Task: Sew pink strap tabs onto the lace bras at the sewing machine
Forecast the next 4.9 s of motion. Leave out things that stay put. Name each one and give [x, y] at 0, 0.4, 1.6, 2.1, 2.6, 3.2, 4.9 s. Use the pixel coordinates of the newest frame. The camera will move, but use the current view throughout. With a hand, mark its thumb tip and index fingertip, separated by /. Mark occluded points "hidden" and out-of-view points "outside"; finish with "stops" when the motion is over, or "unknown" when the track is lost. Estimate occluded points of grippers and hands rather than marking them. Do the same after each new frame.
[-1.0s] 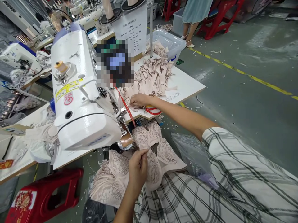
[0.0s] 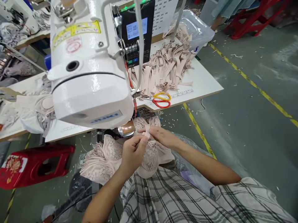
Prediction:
pink lace bra: [153, 156] [142, 142] [136, 146] [136, 145] [137, 145] [139, 143] [142, 139]
left hand: [146, 137]/[150, 140] [126, 133]/[126, 126] [128, 131]/[131, 129] [128, 132]/[132, 129] [127, 132]/[131, 128] [126, 136]/[130, 132] [137, 138]/[134, 126]
right hand: [148, 130]/[144, 138] [132, 116]/[134, 117] unknown

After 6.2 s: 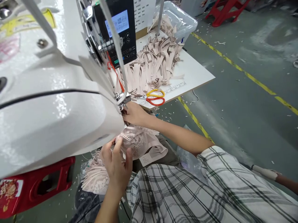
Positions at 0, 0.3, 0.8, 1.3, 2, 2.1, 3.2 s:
pink lace bra: [142, 144] [141, 144] [137, 147] [134, 148] [136, 157] [134, 158] [148, 154]
pink bra strap: hidden hidden hidden hidden [162, 184] [160, 186] [183, 120]
left hand: [127, 148]/[121, 138] [119, 146]/[114, 137] [114, 140]/[116, 137] [110, 141]/[111, 141] [116, 154]/[117, 162] [115, 156]/[118, 162] [124, 159]/[124, 159]
right hand: [121, 115]/[117, 113] [120, 115]/[116, 113] [118, 116]/[116, 114] [116, 115]/[114, 113] [152, 197]/[142, 199] [151, 197]/[141, 200] [207, 90]/[208, 96]

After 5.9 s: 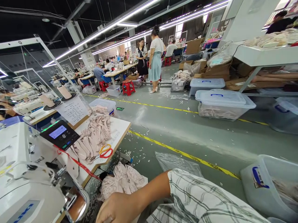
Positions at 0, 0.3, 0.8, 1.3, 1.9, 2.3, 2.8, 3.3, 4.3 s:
pink lace bra: hidden hidden hidden [106, 215] [96, 221] outside [95, 216] [93, 216] [95, 207]

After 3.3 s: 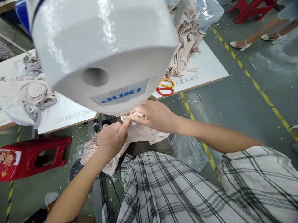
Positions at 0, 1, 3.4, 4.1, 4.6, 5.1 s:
pink lace bra: [144, 133] [147, 128] [131, 149] [140, 149] [148, 145] [149, 147]
pink bra strap: [135, 115] hidden hidden [127, 134] hidden hidden
red and yellow scissors: [164, 87] [164, 87] [164, 87] [164, 87] [164, 87] [168, 93]
left hand: [124, 128]/[129, 119] [129, 124]/[130, 120] unknown

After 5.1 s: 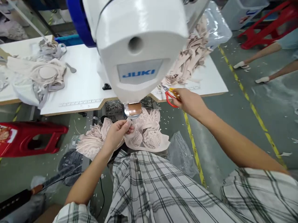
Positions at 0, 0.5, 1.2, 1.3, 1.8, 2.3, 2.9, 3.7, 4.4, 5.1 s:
pink lace bra: [145, 138] [138, 138] [135, 139] [134, 139] [141, 137] [144, 136] [152, 127] [142, 115] [145, 114] [141, 115]
red and yellow scissors: [171, 95] [146, 133] [144, 136] [143, 135] [154, 133] [167, 88] [168, 91] stops
left hand: [131, 122]/[133, 125] [131, 124]/[134, 127] [128, 123]/[130, 127] [128, 124]/[129, 127] [122, 122]/[124, 122] [121, 121]/[121, 122] [138, 116]/[138, 120] [132, 111]/[132, 107] [132, 111]/[133, 107] [128, 111]/[128, 109]
right hand: [172, 101]/[172, 93] [147, 138]/[144, 129] [144, 141]/[142, 131] [144, 140]/[140, 130] [156, 134]/[152, 128] [163, 96]/[161, 91] [145, 106]/[146, 107] [136, 92]/[137, 92] [136, 91]/[136, 91] [137, 93]/[136, 93]

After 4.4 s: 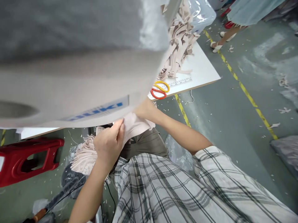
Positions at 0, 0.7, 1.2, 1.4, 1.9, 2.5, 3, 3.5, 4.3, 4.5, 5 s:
pink lace bra: [136, 126] [132, 129] [128, 130] [128, 131] [131, 143] [138, 137] [140, 138] [140, 139] [133, 132] [152, 140] [156, 155]
pink bra strap: hidden hidden hidden hidden [122, 125] [158, 157] [164, 148] [166, 155] [185, 153] [189, 152] hidden
left hand: [121, 126]/[122, 120] [116, 127]/[117, 122] [106, 128]/[110, 125] [105, 129]/[109, 126] [122, 136]/[118, 141] [127, 146]/[129, 148] [134, 155]/[135, 149] [133, 160]/[131, 159] [101, 131]/[100, 133] [141, 136]/[138, 132] [152, 148]/[146, 154]
right hand: [122, 102]/[121, 100] [122, 105]/[123, 103] [125, 108]/[124, 106] [124, 110]/[123, 106] [130, 126]/[131, 118] [139, 164]/[136, 166] [148, 158]/[141, 158] [148, 166]/[141, 168] [171, 135]/[170, 132] [156, 145]/[155, 141] [137, 72]/[139, 69]

